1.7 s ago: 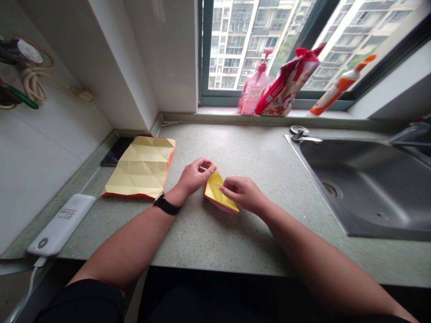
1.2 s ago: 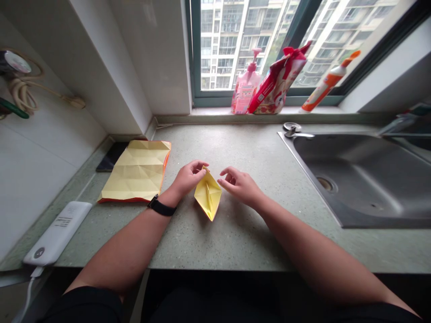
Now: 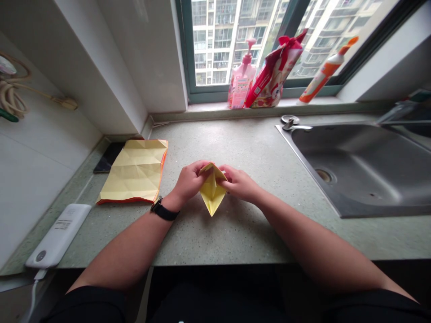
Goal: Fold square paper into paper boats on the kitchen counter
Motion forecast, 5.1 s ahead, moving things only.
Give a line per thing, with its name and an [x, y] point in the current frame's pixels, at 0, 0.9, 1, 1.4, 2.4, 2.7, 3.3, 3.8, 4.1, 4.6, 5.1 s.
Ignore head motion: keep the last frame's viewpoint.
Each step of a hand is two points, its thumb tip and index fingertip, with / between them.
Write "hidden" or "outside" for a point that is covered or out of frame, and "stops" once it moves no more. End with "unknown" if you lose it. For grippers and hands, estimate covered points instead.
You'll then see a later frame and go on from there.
yellow and pink paper boat: [213, 188] [217, 182] [217, 183] [221, 177] [217, 168] [216, 168] [216, 165] [215, 164] stops
left hand: [213, 169]/[215, 169] [221, 176]/[221, 177] [220, 177]/[220, 179] [221, 176]/[220, 170] [206, 177]/[209, 172] [201, 175]/[204, 173] [199, 171]/[200, 166] [201, 169]/[197, 169] [200, 171]/[196, 169] [198, 168]/[197, 165] [197, 165]/[195, 166]
right hand: [217, 183]/[214, 179] [222, 180]/[220, 179] [222, 180]/[220, 180] [224, 174]/[222, 174] [226, 164]/[230, 147] [227, 166]/[226, 160] [231, 170]/[226, 155] [230, 171]/[228, 157] [231, 172]/[227, 166] [232, 169]/[227, 165] [234, 169]/[228, 168]

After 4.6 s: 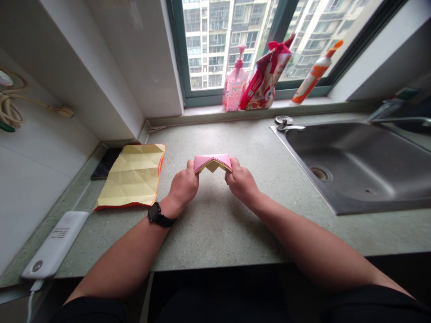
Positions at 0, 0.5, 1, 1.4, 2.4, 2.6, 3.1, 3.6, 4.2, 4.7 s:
yellow and pink paper boat: [212, 163] [212, 163] [211, 163] [213, 167] [211, 181] [214, 184] [215, 189] [206, 185] [196, 172] [196, 172]
left hand: [195, 171]/[194, 168] [194, 168]/[192, 169] [194, 167]/[191, 172] [205, 171]/[201, 155] [211, 177]/[211, 176] [210, 173]/[209, 176] [211, 176]/[210, 170] [199, 166]/[198, 172] [185, 159]/[183, 166] [186, 160]/[184, 166]
right hand: [229, 170]/[224, 167] [230, 170]/[225, 169] [231, 170]/[226, 172] [229, 173]/[225, 174] [216, 182]/[215, 183] [218, 187]/[215, 187] [218, 189]/[217, 191] [216, 174]/[215, 167] [211, 194]/[206, 186] [212, 190]/[206, 191]

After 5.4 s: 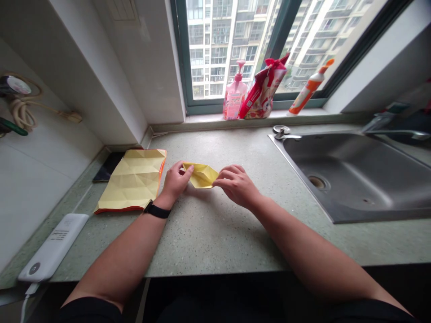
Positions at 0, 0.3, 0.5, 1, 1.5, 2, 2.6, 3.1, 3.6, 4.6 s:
yellow and pink paper boat: [201, 176] [224, 154] [252, 143] [265, 146] [263, 147] [267, 148] stops
creased yellow paper sheet: [133, 179] [133, 179] [133, 179] [133, 179] [133, 179] [133, 179] [133, 179] [133, 179] [135, 180] [140, 172]
left hand: [193, 168]/[192, 169] [192, 166]/[191, 163] [193, 167]/[192, 165] [194, 168]/[194, 166] [195, 170]/[195, 168] [185, 162]/[187, 164] [164, 155]/[169, 158] [151, 205]/[150, 200] [140, 207]/[139, 208] [140, 187]/[139, 193]
right hand: [217, 182]/[212, 187] [239, 164]/[233, 168] [261, 156]/[255, 157] [270, 158]/[265, 156] [272, 159]/[266, 155] [251, 157]/[247, 157] [230, 174]/[227, 176] stops

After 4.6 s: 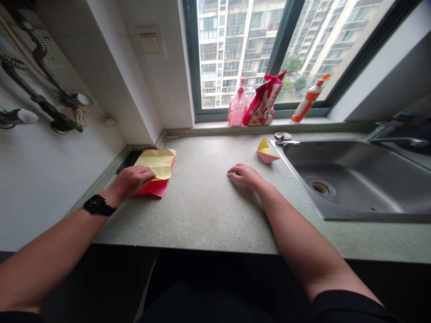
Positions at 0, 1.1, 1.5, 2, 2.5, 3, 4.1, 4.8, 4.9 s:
creased yellow paper sheet: [155, 164] [210, 175] [221, 193] [219, 194] [215, 188] [215, 193] [217, 194] [217, 188] [216, 187]
left hand: [155, 175]/[153, 181] [181, 152]/[181, 155] [211, 187]/[216, 178] [222, 207]/[235, 194] [224, 191]/[226, 177] [210, 178]/[212, 168] [209, 169]/[205, 161] [224, 203]/[227, 189] [223, 200]/[226, 186]
right hand: [230, 175]/[227, 176] [237, 156]/[230, 159] [235, 173]/[231, 166] [234, 165]/[226, 153] [214, 180]/[209, 170] [208, 186]/[209, 169] [223, 173]/[228, 164] stops

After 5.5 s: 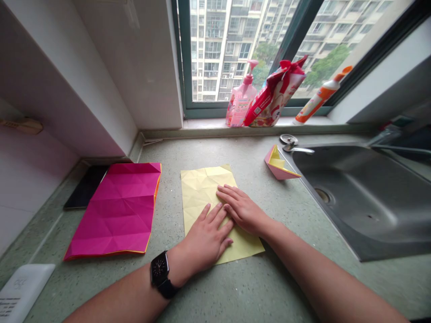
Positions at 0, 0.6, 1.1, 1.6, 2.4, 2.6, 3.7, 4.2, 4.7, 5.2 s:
creased yellow paper sheet: [215, 209] [215, 208] [214, 207] [212, 208] [214, 213] [215, 216] [221, 227] [224, 234] [226, 223] [216, 201]
left hand: [234, 241]/[236, 218] [240, 254]/[236, 222] [235, 248]/[232, 223] [200, 259]/[207, 231] [214, 277]/[214, 252] [206, 264]/[202, 266] [200, 257]/[198, 252] [197, 260]/[191, 228] [217, 265]/[232, 246] [225, 235]/[233, 218]
right hand: [224, 205]/[214, 194] [222, 206]/[214, 193] [229, 223]/[222, 202] [231, 240]/[226, 206] [240, 263]/[227, 233] [245, 264]/[233, 246] [269, 248]/[261, 233] [259, 251]/[257, 247] [255, 228]/[257, 230] [239, 198]/[240, 199]

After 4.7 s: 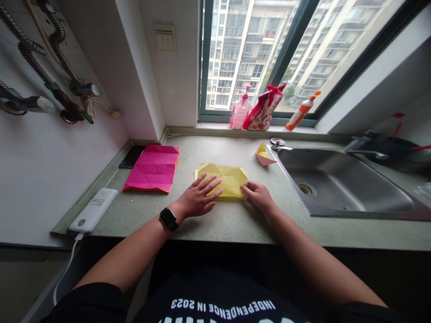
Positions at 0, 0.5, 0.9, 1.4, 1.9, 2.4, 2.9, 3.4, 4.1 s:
creased yellow paper sheet: [222, 181] [216, 173] stops
left hand: [213, 203]/[224, 191] [221, 194]/[227, 185] [219, 191]/[223, 182] [219, 187]/[222, 179] [218, 185]/[220, 175] [220, 187]/[221, 175] [219, 188]/[221, 176] [219, 187]/[220, 174] [216, 186]/[220, 175]
right hand: [240, 185]/[242, 192] [233, 173]/[234, 175] [233, 175]/[231, 171] [222, 183]/[219, 173] [220, 187]/[219, 175] [222, 187]/[222, 172] [233, 188]/[235, 170] [227, 181]/[222, 177] [224, 191]/[217, 188]

